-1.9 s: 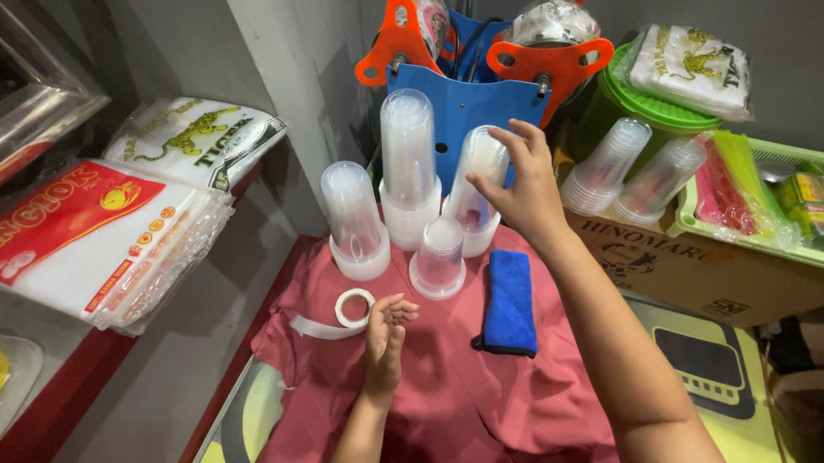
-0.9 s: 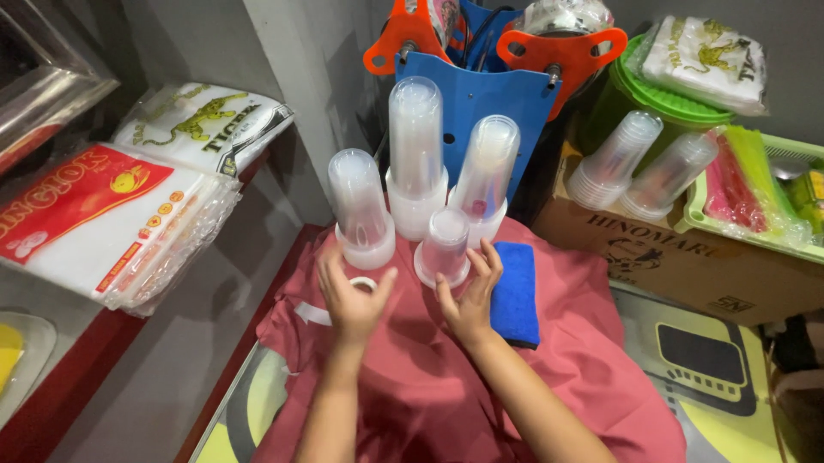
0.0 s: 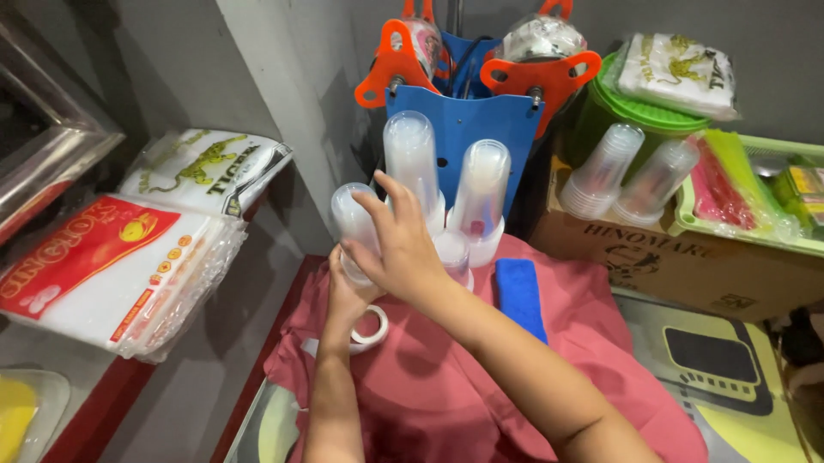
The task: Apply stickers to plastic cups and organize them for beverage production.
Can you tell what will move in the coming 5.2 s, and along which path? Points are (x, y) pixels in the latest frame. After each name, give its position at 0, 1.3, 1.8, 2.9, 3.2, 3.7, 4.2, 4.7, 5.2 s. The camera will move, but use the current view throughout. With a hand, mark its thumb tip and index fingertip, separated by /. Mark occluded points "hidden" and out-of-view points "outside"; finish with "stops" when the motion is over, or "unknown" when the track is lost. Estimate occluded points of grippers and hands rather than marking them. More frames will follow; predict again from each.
clear plastic cup: (358, 226) (368, 151) (398, 315) (438, 351) (434, 368) (431, 344) (414, 321) (425, 334) (421, 334)
folded blue cloth: (519, 300) (519, 300) (519, 300) (498, 307) (467, 341) (481, 329) (449, 330) (466, 343) (457, 336)
left hand: (399, 295)/(344, 244) (379, 285)/(341, 248) (416, 350)/(353, 292) (445, 399)/(442, 324) (429, 411)/(446, 337) (431, 374)/(438, 319) (424, 339)/(384, 299) (431, 355)/(404, 304) (414, 355)/(396, 299)
right hand: (347, 240)/(356, 192) (373, 156)/(392, 83) (441, 349)/(449, 313) (495, 336)/(515, 285) (487, 369)/(481, 312) (472, 332)/(478, 314) (457, 348)/(463, 300) (471, 352)/(483, 310) (465, 334)/(477, 291)

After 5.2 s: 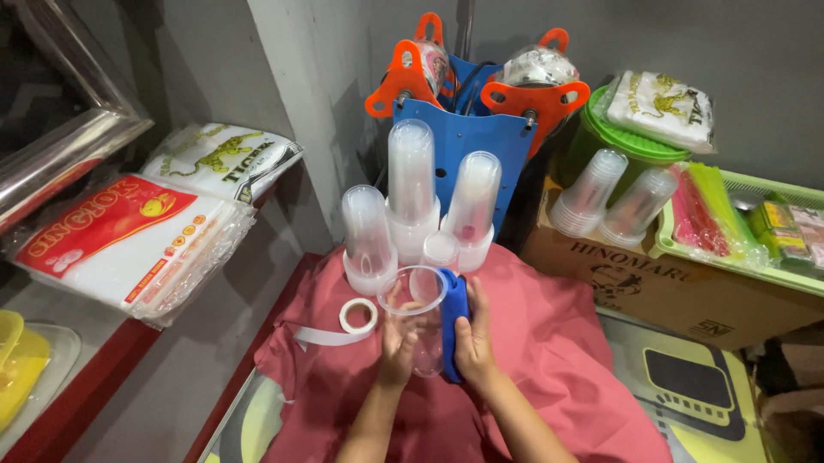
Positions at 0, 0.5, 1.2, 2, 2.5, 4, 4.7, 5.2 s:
folded blue cloth: (455, 322) (446, 319) (455, 319) (452, 309) (462, 306) (455, 314) (452, 317) (461, 319)
left hand: (413, 332)/(399, 283) (407, 337)/(388, 282) (403, 329)/(408, 301) (421, 339)/(402, 297) (419, 331)/(403, 286) (399, 334)/(410, 293) (418, 344)/(401, 296) (408, 345)/(402, 297)
right hand: (462, 318)/(476, 280) (441, 340)/(455, 296) (457, 339)/(464, 297) (457, 334)/(457, 294) (461, 328)/(501, 299) (456, 339)/(475, 297) (449, 341)/(469, 295) (461, 353)/(482, 313)

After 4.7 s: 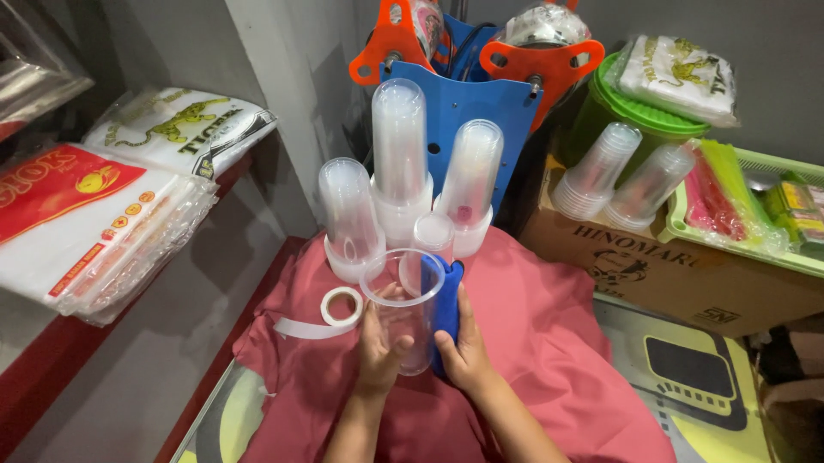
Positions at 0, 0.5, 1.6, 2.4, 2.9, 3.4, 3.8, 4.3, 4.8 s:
folded blue cloth: (444, 310) (454, 311) (448, 310) (456, 315) (464, 311) (455, 313) (466, 309) (458, 304) (450, 309)
left hand: (408, 338)/(392, 287) (397, 339)/(392, 289) (397, 329)/(380, 285) (418, 348)/(380, 286) (431, 357)/(405, 289) (429, 354)/(386, 291) (429, 358)/(408, 292) (428, 347)/(407, 285) (422, 346)/(387, 286)
right hand: (440, 333)/(462, 285) (454, 345)/(476, 304) (434, 343)/(458, 313) (461, 345)/(473, 293) (466, 343)/(482, 292) (467, 334)/(470, 287) (466, 342)/(482, 295) (465, 331)/(475, 296) (441, 342)/(467, 308)

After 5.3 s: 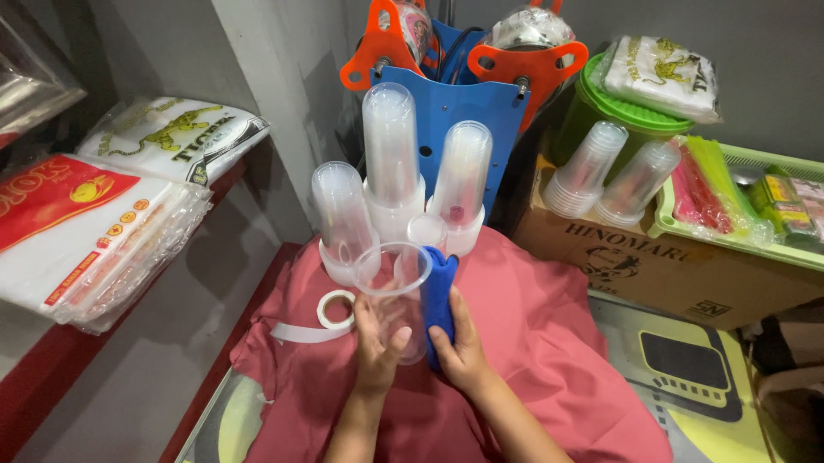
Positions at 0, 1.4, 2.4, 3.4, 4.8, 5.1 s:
clear plastic cup: (398, 300) (401, 304) (401, 318) (387, 309) stops
left hand: (406, 328)/(380, 284) (398, 328)/(379, 289) (407, 359)/(385, 289) (387, 333)/(353, 290) (389, 324)/(367, 285) (395, 351)/(378, 286)
right hand: (435, 331)/(455, 292) (440, 332)/(458, 292) (442, 338)/(456, 296) (425, 355)/(443, 322) (428, 336)/(452, 290) (430, 345)/(449, 308)

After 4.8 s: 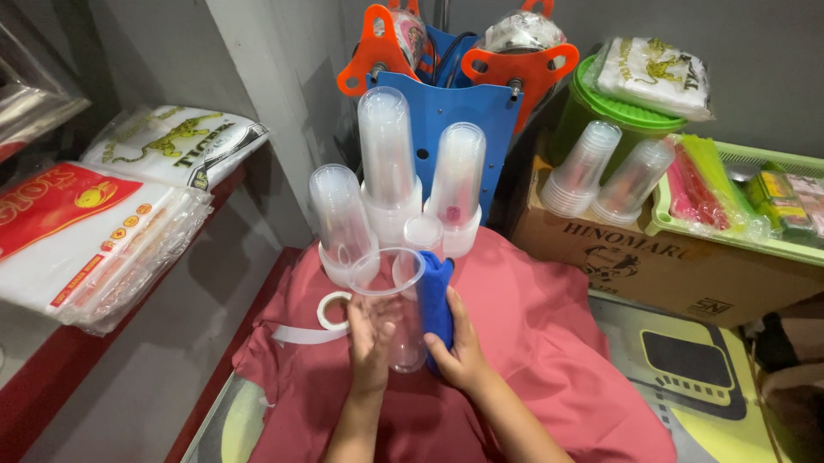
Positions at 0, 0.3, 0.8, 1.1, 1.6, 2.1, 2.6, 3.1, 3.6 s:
clear plastic cup: (395, 306) (391, 306) (391, 308) (399, 306) (396, 300) (396, 288) (391, 283) (388, 280) (402, 290)
folded blue cloth: (435, 305) (437, 304) (436, 307) (444, 306) (442, 299) (436, 294) (431, 287) (428, 284) (441, 287)
left hand: (389, 324)/(367, 286) (395, 349)/(377, 287) (409, 336)/(366, 297) (420, 346)/(392, 287) (411, 333)/(373, 283) (412, 324)/(372, 278) (407, 314)/(368, 272) (400, 303)/(364, 261) (426, 317)/(381, 269)
right hand: (429, 336)/(451, 290) (430, 344)/(448, 307) (439, 334)/(452, 292) (450, 340)/(461, 301) (441, 329)/(460, 287) (442, 315)/(447, 272) (411, 315)/(439, 268) (410, 304)/(436, 258) (448, 308)/(452, 269)

